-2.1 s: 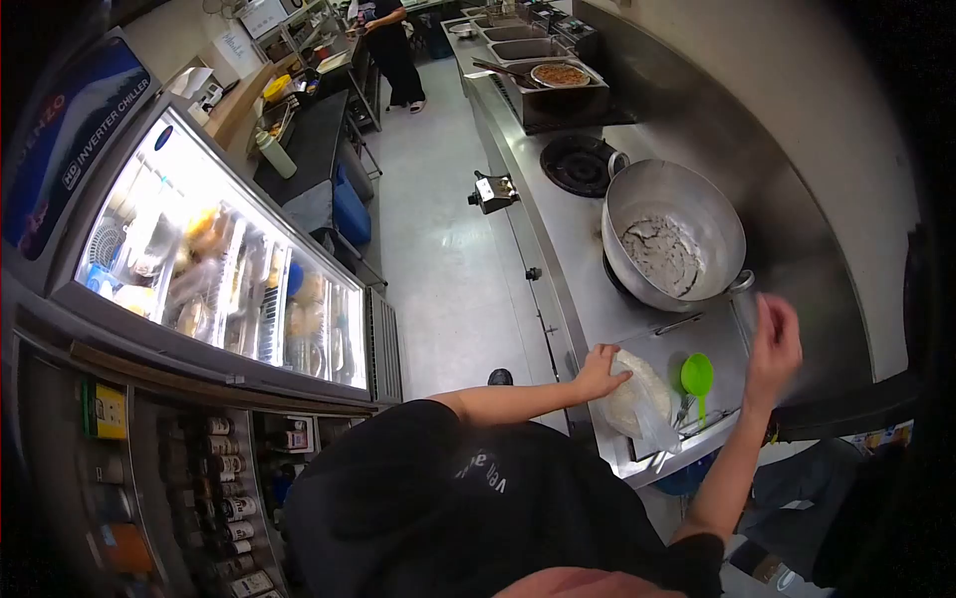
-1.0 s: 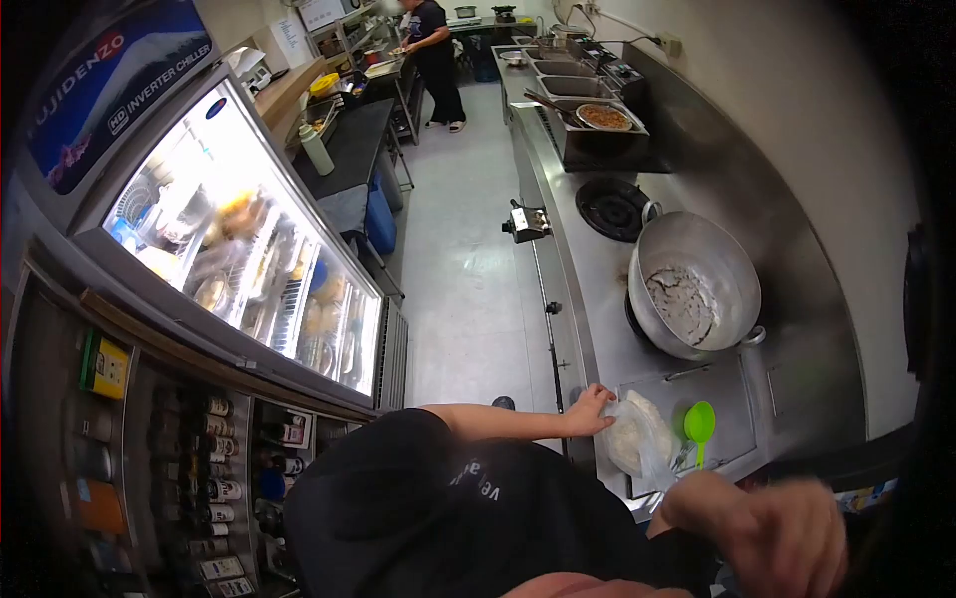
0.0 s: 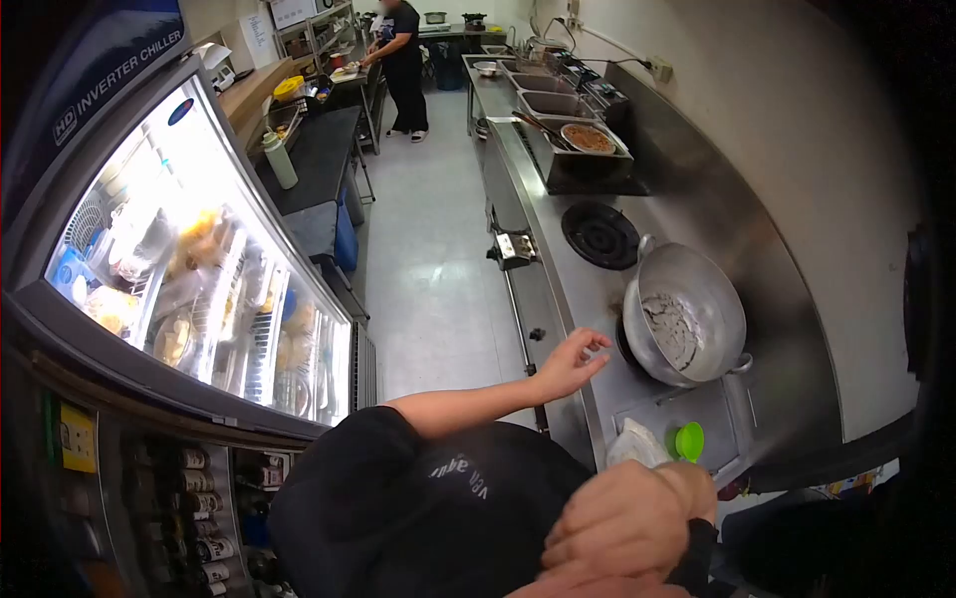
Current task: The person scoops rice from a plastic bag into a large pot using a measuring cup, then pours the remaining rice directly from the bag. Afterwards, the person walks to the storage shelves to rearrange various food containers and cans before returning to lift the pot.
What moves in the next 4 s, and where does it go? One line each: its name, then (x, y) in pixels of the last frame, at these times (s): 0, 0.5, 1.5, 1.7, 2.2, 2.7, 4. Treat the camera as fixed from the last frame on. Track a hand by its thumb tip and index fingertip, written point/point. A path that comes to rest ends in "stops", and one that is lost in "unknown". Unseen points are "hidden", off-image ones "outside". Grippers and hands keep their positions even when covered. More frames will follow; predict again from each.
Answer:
clear plastic bag of rice: (635, 447) (635, 447) (635, 447) (635, 447) (635, 447) (635, 447) (653, 465)
left hand: (604, 362)/(606, 348) (255, 482)/(227, 483) (293, 477)/(256, 473) (300, 467)/(262, 463) (293, 459)/(249, 451) (297, 433)/(251, 415) (661, 466)/(670, 456)
right hand: (591, 591)/(557, 573) (675, 570)/(692, 496) (550, 469)/(551, 371) (555, 449)/(559, 363) (581, 401)/(574, 336) (595, 410)/(597, 359) (683, 452)/(685, 452)

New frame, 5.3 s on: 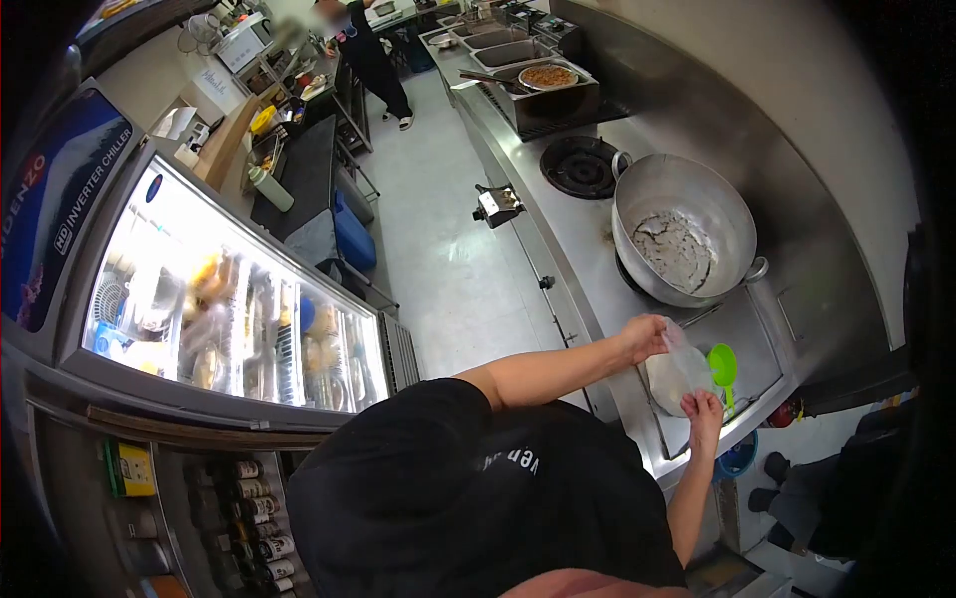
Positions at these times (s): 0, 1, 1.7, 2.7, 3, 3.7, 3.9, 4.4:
clear plastic bag of rice: (680, 374) (675, 389) (682, 402) (688, 400) (674, 408) (664, 384) (667, 378) (686, 375)
green measuring cup: (721, 366) (721, 366) (721, 366) (748, 369) (709, 403) (700, 383) (682, 384) (697, 385)
left hand: (671, 323)/(674, 328) (658, 344)/(660, 354) (687, 348)/(687, 359) (679, 389)/(697, 365) (679, 393)/(706, 368) (663, 390)/(692, 361) (667, 395)/(700, 364) (667, 384)/(703, 367)
right hand: (701, 391)/(698, 392) (717, 405)/(708, 404) (727, 443)/(720, 443) (756, 399)/(754, 405) (723, 431)/(722, 433) (693, 404)/(694, 406) (681, 400)/(684, 408) (684, 409)/(685, 410)

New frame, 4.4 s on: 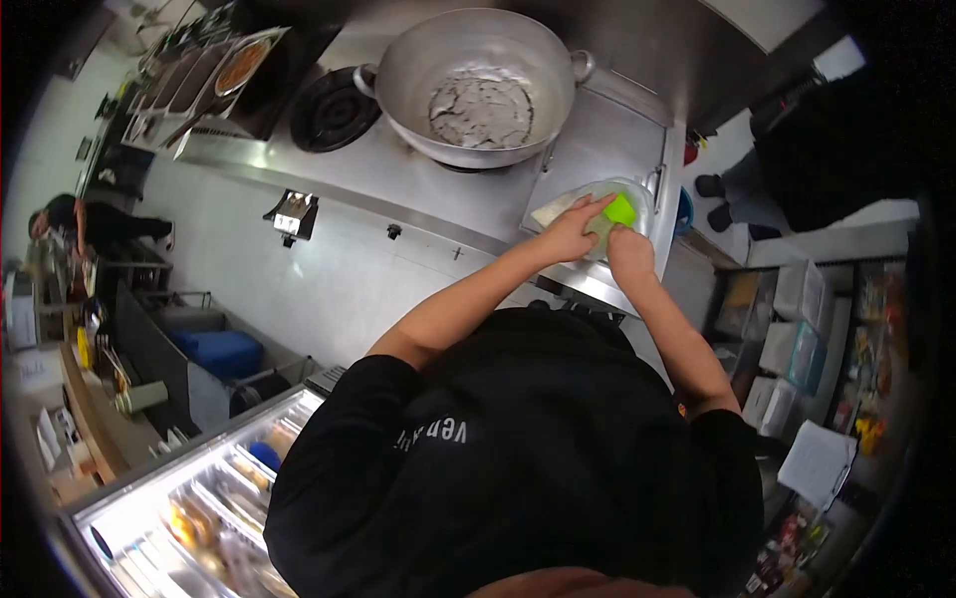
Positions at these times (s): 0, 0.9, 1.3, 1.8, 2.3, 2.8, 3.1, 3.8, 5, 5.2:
clear plastic bag of rice: (600, 217) (593, 216) (597, 215) (605, 222) (629, 225) (599, 221) (598, 219) (613, 218) (624, 224) (626, 223)
green measuring cup: (614, 212) (600, 212) (606, 217) (609, 226) (639, 229) (600, 218) (602, 214) (601, 217) (611, 221) (613, 222)
left hand: (591, 241)/(612, 198) (554, 208)/(546, 207) (571, 210)/(552, 198) (594, 206)/(599, 201) (607, 224)/(619, 204) (547, 235)/(551, 195) (565, 244)/(558, 199) (595, 250)/(586, 188) (590, 264)/(619, 214) (598, 254)/(609, 193)
right hand: (621, 241)/(622, 240) (599, 242)/(600, 246) (605, 236)/(602, 248) (629, 210)/(637, 206) (649, 238)/(654, 227) (602, 234)/(605, 241) (601, 245)/(601, 243) (597, 239)/(592, 238) (603, 236)/(601, 238) (610, 235)/(606, 241)

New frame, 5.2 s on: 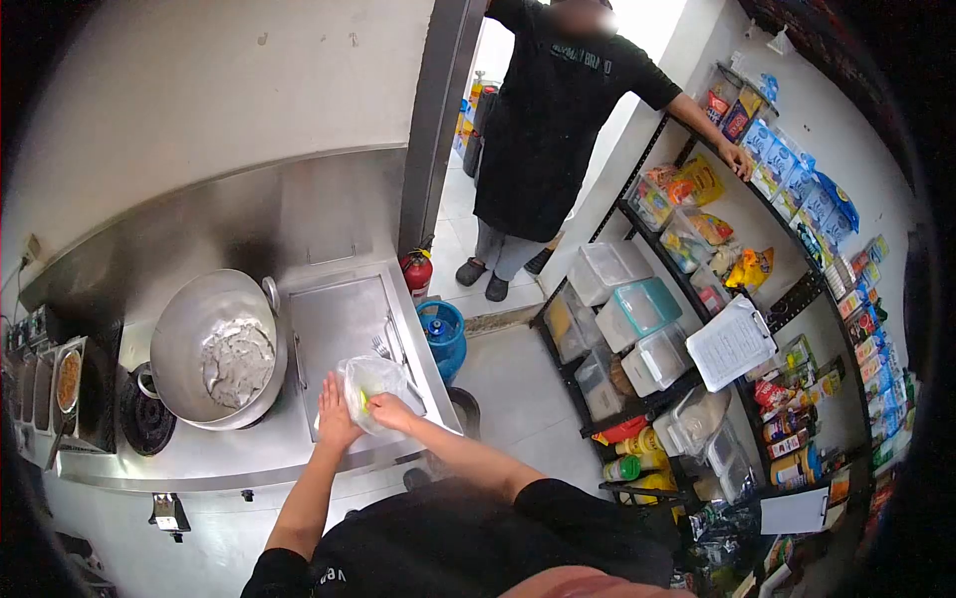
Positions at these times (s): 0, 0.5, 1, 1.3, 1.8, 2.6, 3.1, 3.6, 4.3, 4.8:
green measuring cup: (360, 398) (364, 401) (360, 400) (358, 399) (366, 404) (364, 404) (364, 405) (364, 406) (372, 400) (383, 391)
left hand: (371, 426)/(343, 379) (370, 427)/(355, 386) (368, 437)/(359, 393) (359, 430)/(327, 383) (363, 430)/(346, 385) (362, 430)/(345, 385) (369, 429)/(359, 390) (360, 436)/(342, 392) (368, 397)/(331, 367) (342, 396)/(334, 373)
right hand: (368, 407)/(371, 412) (367, 408)/(371, 415) (364, 408)/(366, 414) (365, 408)/(369, 417) (364, 409)/(369, 419) (363, 410)/(367, 417) (364, 410)/(366, 418) (368, 409)/(371, 418) (392, 413)/(384, 408) (407, 394)/(405, 406)

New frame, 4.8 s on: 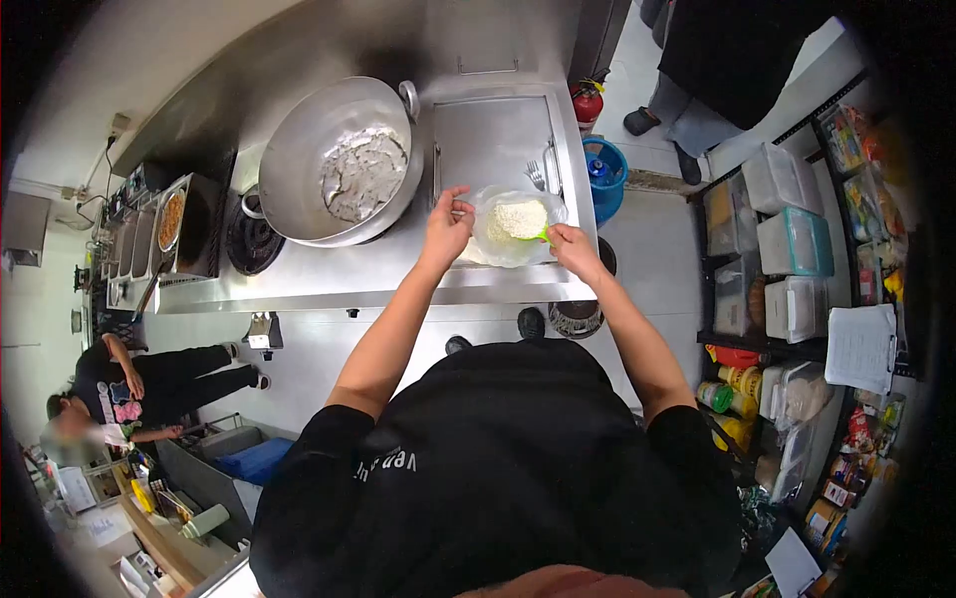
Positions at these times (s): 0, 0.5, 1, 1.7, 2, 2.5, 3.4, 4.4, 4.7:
clear plastic bag of rice: (505, 232) (506, 232) (488, 234) (465, 250) (468, 244) (476, 215) (462, 215) (489, 217) (497, 221)
green measuring cup: (521, 220) (508, 220) (490, 207) (350, 142) (330, 127) (491, 201) (491, 197) (490, 207) (491, 217)
left hand: (472, 216)/(467, 188) (477, 221)/(489, 196) (454, 222)/(455, 196) (459, 244)/(449, 214) (461, 239)/(458, 209) (455, 206)/(462, 175) (479, 231)/(478, 192) (464, 233)/(458, 212) (463, 223)/(448, 198)
right hand: (548, 230)/(543, 243) (537, 230)/(536, 242) (527, 210)/(529, 225) (373, 158)/(376, 157) (369, 147)/(368, 138) (526, 205)/(532, 208) (510, 238)/(510, 233) (494, 246)/(493, 248) (504, 238)/(501, 240)

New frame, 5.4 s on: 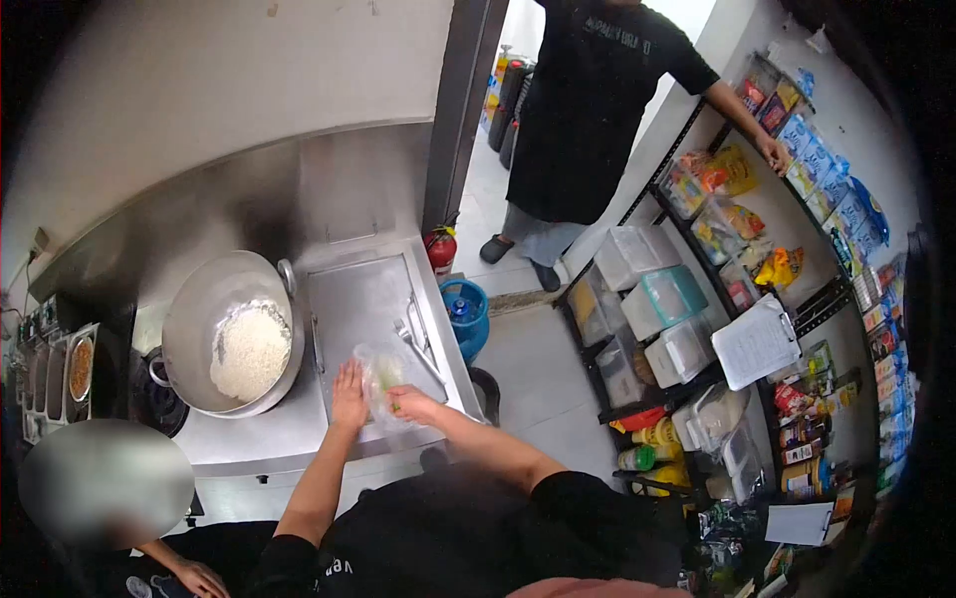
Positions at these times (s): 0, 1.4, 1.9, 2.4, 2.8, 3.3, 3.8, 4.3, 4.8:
clear plastic bag of rice: (387, 392) (383, 385) (375, 391) (373, 389) (366, 378) (372, 394) (357, 406) (373, 396) (381, 371)
green measuring cup: (385, 383) (379, 378) (385, 378) (382, 379) (383, 379) (344, 345) (246, 315) (355, 338) (435, 356)
left hand: (370, 388)/(361, 362) (354, 384)/(339, 369) (340, 380)/(335, 368) (343, 369)/(345, 363) (341, 364)/(335, 342) (346, 395)/(334, 376) (361, 419)/(337, 398) (368, 408)/(346, 388) (363, 365)/(365, 333)
right hand: (387, 403)/(380, 400) (401, 389)/(396, 396) (414, 384)/(409, 392) (414, 383)/(407, 391) (416, 380)/(412, 391) (381, 344)/(376, 358) (270, 341)/(269, 326) (385, 370)/(388, 368) (463, 387)/(462, 385)

